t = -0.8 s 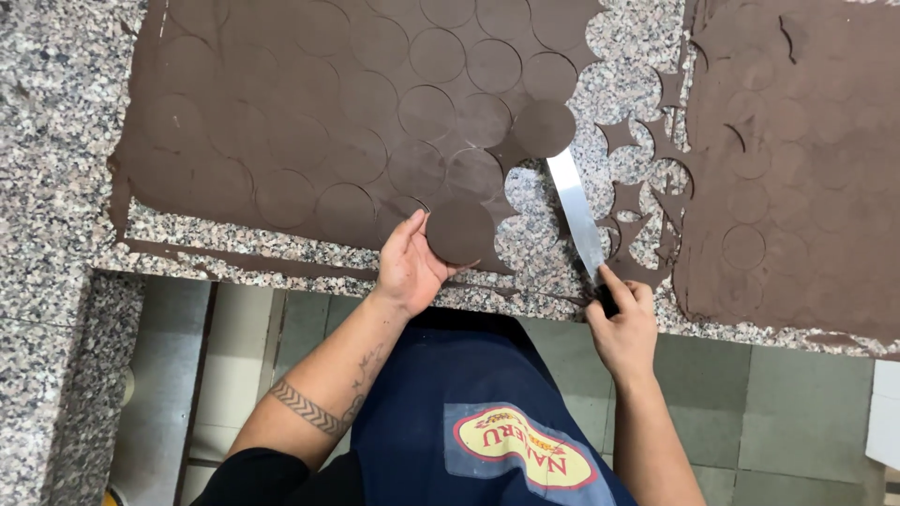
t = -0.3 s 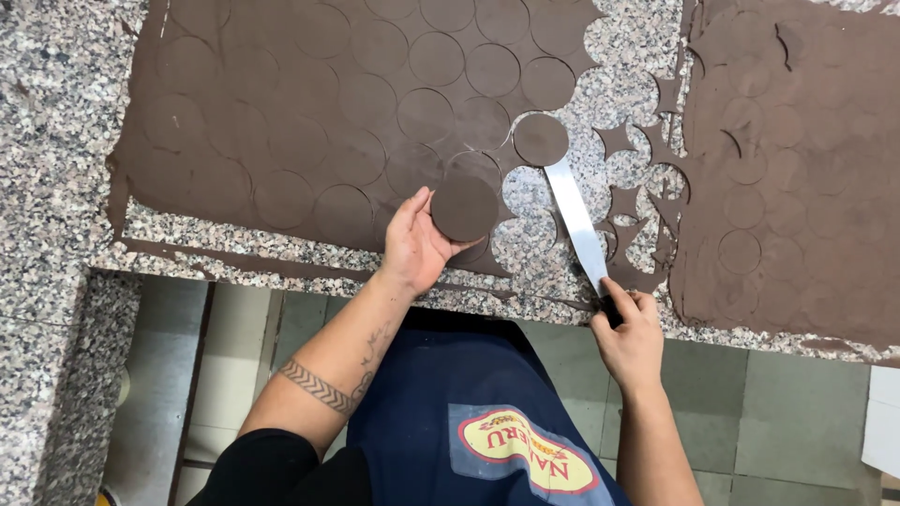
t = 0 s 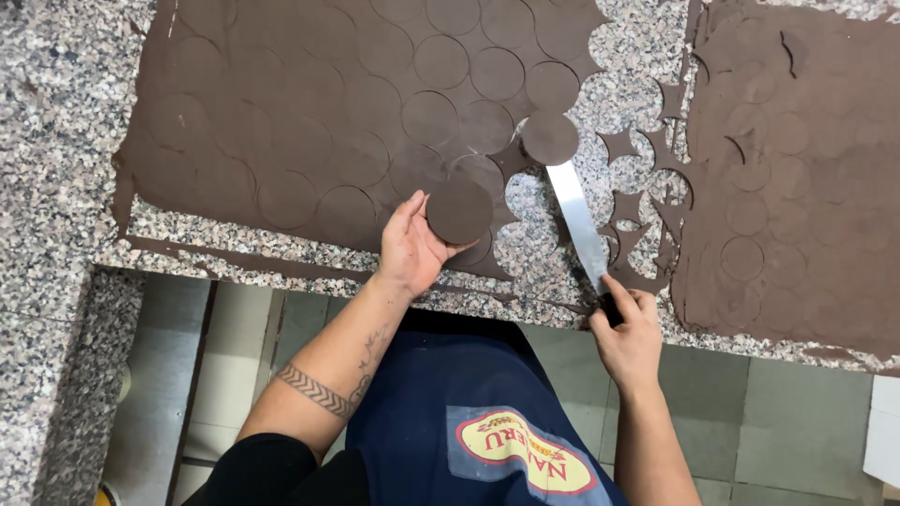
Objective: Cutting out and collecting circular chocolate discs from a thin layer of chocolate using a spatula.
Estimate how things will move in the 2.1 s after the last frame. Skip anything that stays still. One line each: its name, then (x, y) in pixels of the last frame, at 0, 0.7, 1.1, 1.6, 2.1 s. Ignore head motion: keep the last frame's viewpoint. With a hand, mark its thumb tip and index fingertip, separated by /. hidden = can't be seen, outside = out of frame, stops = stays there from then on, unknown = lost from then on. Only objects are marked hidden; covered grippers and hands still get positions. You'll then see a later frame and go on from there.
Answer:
metal spatula with black handle: (582, 235) (591, 251) (593, 259) (585, 264) (627, 243)
stack of chocolate discs: (458, 212) (504, 194) (507, 192) (504, 191) (499, 189)
single chocolate disc: (550, 138) (513, 175) (514, 178) (510, 182) (502, 179)
left hand: (416, 193)/(456, 191) (457, 165)/(507, 159) (458, 161)/(509, 158) (454, 160)/(504, 157) (447, 160)/(499, 156)
right hand: (599, 312)/(607, 278) (638, 348)/(642, 316) (643, 356)/(647, 323) (640, 356)/(640, 325) (662, 343)/(674, 311)

